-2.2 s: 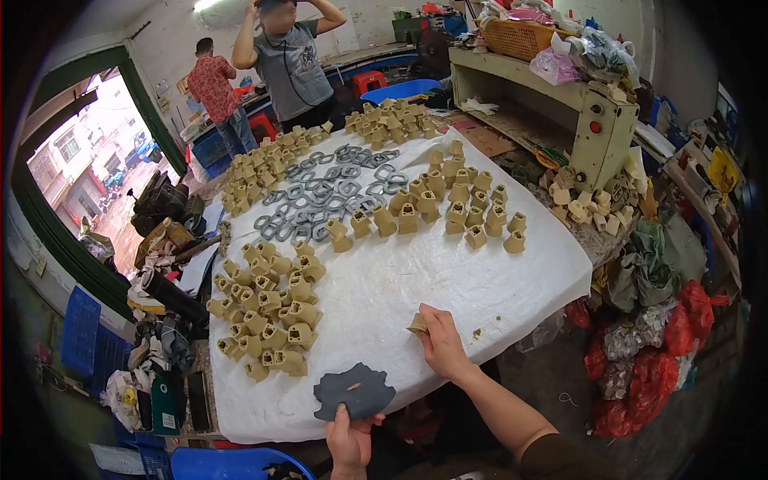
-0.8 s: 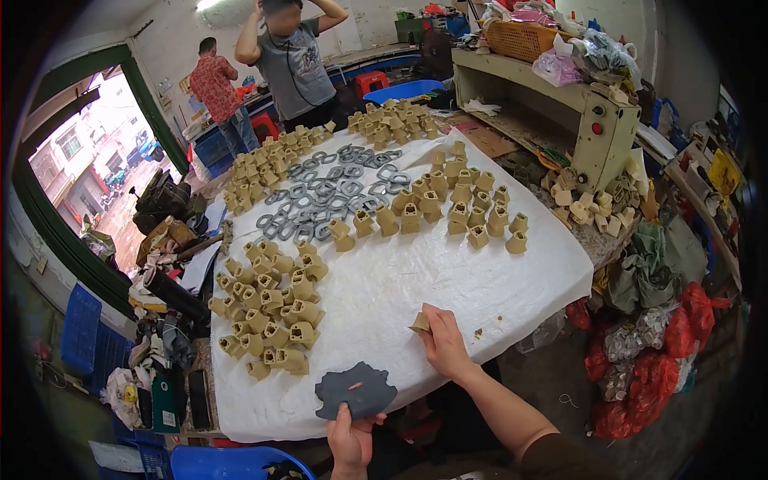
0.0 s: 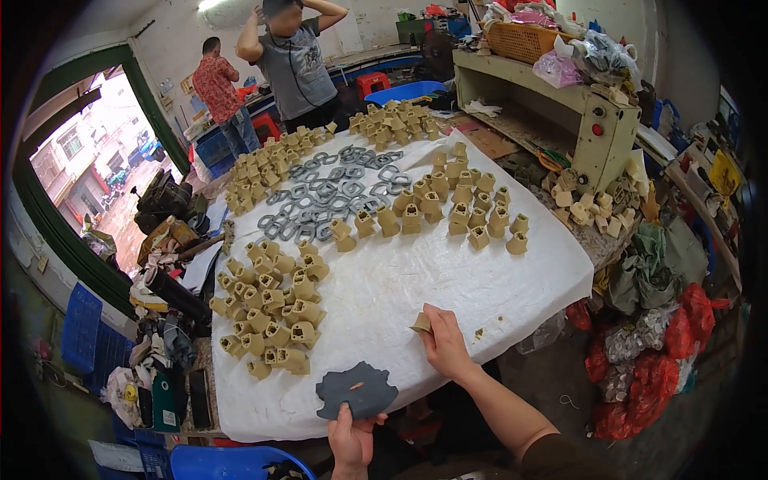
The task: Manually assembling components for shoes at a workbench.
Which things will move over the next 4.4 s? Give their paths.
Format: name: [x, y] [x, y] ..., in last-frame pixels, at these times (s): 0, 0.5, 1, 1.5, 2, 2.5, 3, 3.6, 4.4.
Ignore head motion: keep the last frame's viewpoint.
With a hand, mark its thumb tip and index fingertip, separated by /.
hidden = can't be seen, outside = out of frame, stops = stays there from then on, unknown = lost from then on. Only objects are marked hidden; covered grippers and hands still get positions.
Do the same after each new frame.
tan plastic shoe heel block: [421, 324] [423, 324] [425, 323] [425, 323] [426, 323] [427, 327] [400, 392] [377, 418] [383, 406]
dark gray heel cover piece: [356, 392] [357, 392] [355, 394] [356, 393] [353, 395] [352, 397] [348, 398] [352, 409] [361, 407]
left hand: [342, 405]/[358, 386] [343, 405]/[358, 387] [340, 406]/[356, 388] [340, 408]/[358, 390] [338, 409]/[354, 391] [339, 408]/[351, 388] [339, 405]/[347, 380] [355, 416]/[361, 389] [354, 415]/[367, 391]
right hand: [426, 335]/[427, 308] [423, 336]/[428, 306] [422, 335]/[427, 306] [423, 334]/[428, 307] [424, 333]/[427, 308] [428, 339]/[432, 312] [402, 405]/[396, 369] [380, 432]/[374, 404] [393, 419]/[380, 393]

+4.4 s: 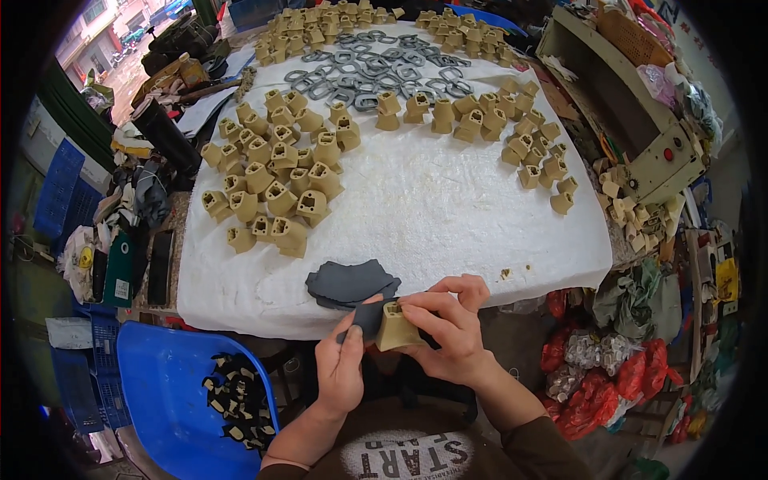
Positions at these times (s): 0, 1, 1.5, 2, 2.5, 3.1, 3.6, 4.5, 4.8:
tan plastic shoe heel block: [396, 326] [403, 328] [403, 343] [412, 340] [392, 344] [390, 341] [380, 329] [397, 338] [393, 339]
dark gray heel cover piece: [368, 320] [386, 332] [390, 342] [397, 340] [382, 346] [405, 333] [376, 334] [391, 333] [403, 334]
left hand: [356, 328]/[376, 300] [368, 327]/[390, 310] [393, 337]/[416, 340] [405, 357]/[399, 347] [402, 355]/[401, 325] [400, 350]/[395, 327] [396, 336]/[382, 318] [398, 341]/[406, 313] [370, 316]/[409, 313]
right hand: [400, 344]/[404, 310] [404, 348]/[407, 317] [401, 363]/[401, 330] [404, 361]/[410, 327] [407, 361]/[399, 341] [412, 337]/[411, 337] [402, 356]/[397, 324] [408, 356]/[397, 314] [414, 347]/[404, 326]

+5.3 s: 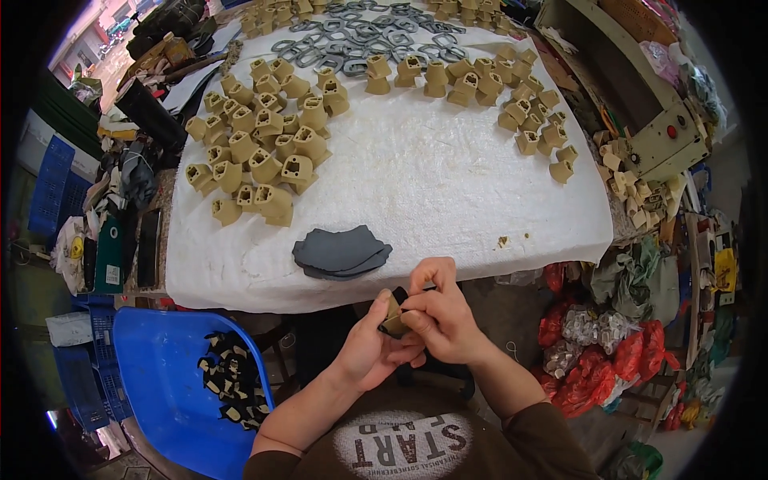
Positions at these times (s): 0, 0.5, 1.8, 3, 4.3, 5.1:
tan plastic shoe heel block: [394, 316] [404, 320] [407, 342] [402, 280] [398, 319] [241, 327]
dark gray heel cover piece: [400, 299] [400, 309] [393, 340] [387, 288] [408, 308] [248, 334]
left hand: [381, 293]/[417, 314] [392, 329]/[409, 299] [403, 353]/[411, 306] [390, 320]/[363, 269] [384, 311]/[400, 294] [231, 329]/[229, 316]
right hand: [404, 322]/[403, 313] [407, 350]/[386, 303] [390, 317]/[395, 330] [409, 289]/[400, 256] [418, 302]/[381, 301] outside

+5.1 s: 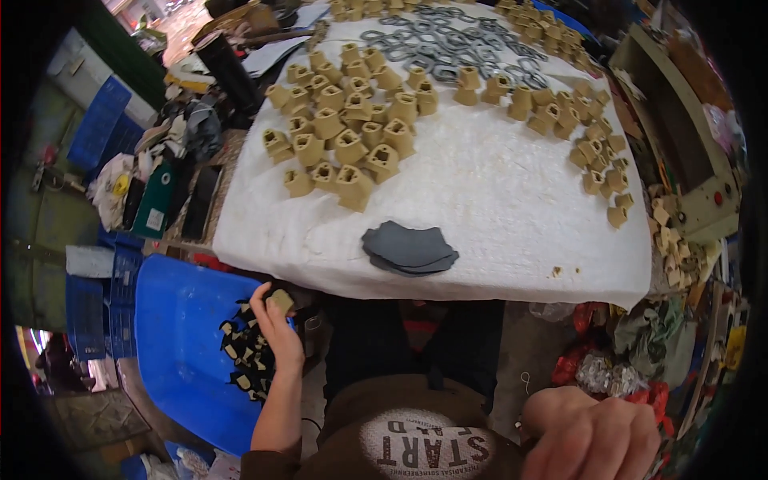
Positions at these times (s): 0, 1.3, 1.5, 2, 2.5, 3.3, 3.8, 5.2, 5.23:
tan plastic shoe heel block: [617, 216] [617, 216] [617, 216] [617, 216] [617, 216] [617, 216] [617, 216] [531, 227] [533, 227]
dark gray heel cover piece: [408, 246] [408, 246] [408, 246] [387, 243] [410, 225] [445, 242] [417, 252] [413, 256] [412, 257]
left hand: [270, 302]/[270, 289] [246, 317]/[225, 302] [290, 299]/[283, 280] [377, 302]/[383, 286] [399, 286]/[406, 267] [384, 290]/[388, 263] [418, 276]/[430, 256] [390, 268]/[422, 250] [394, 270]/[424, 250]
right hand: outside [544, 439]/[544, 441] [443, 269]/[443, 248] [411, 258]/[413, 252] [433, 232]/[432, 235] [470, 260]/[480, 257] [448, 288]/[457, 279] [517, 240]/[530, 213] [521, 242]/[534, 214]

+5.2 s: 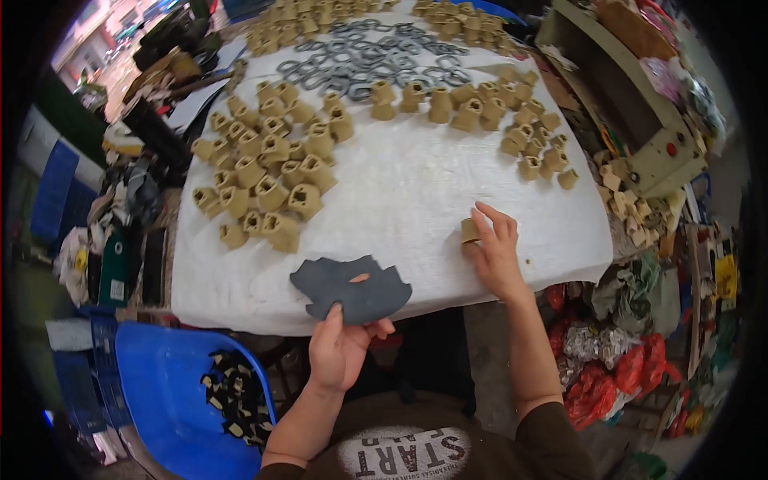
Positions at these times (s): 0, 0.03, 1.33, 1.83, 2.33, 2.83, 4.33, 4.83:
tan plastic shoe heel block: [470, 232] [472, 231] [384, 334] [392, 327] [397, 334] [405, 341] [360, 350] [368, 352]
dark gray heel cover piece: [352, 288] [350, 290] [350, 329] [377, 318] [382, 336] [389, 337] [382, 334] [389, 336]
left hand: [331, 305]/[360, 279] [334, 305]/[362, 279] [350, 340]/[365, 304] [368, 333]/[377, 306] [366, 337]/[396, 315] [384, 339]/[398, 326] [352, 356]/[368, 333] [361, 356]/[376, 338]
right hand: [461, 246]/[468, 216] [465, 247]/[472, 217] [386, 349]/[392, 314] [402, 345]/[397, 317] [403, 353]/[402, 321] [403, 361]/[404, 325] [631, 456]/[670, 399] [637, 458]/[684, 390]

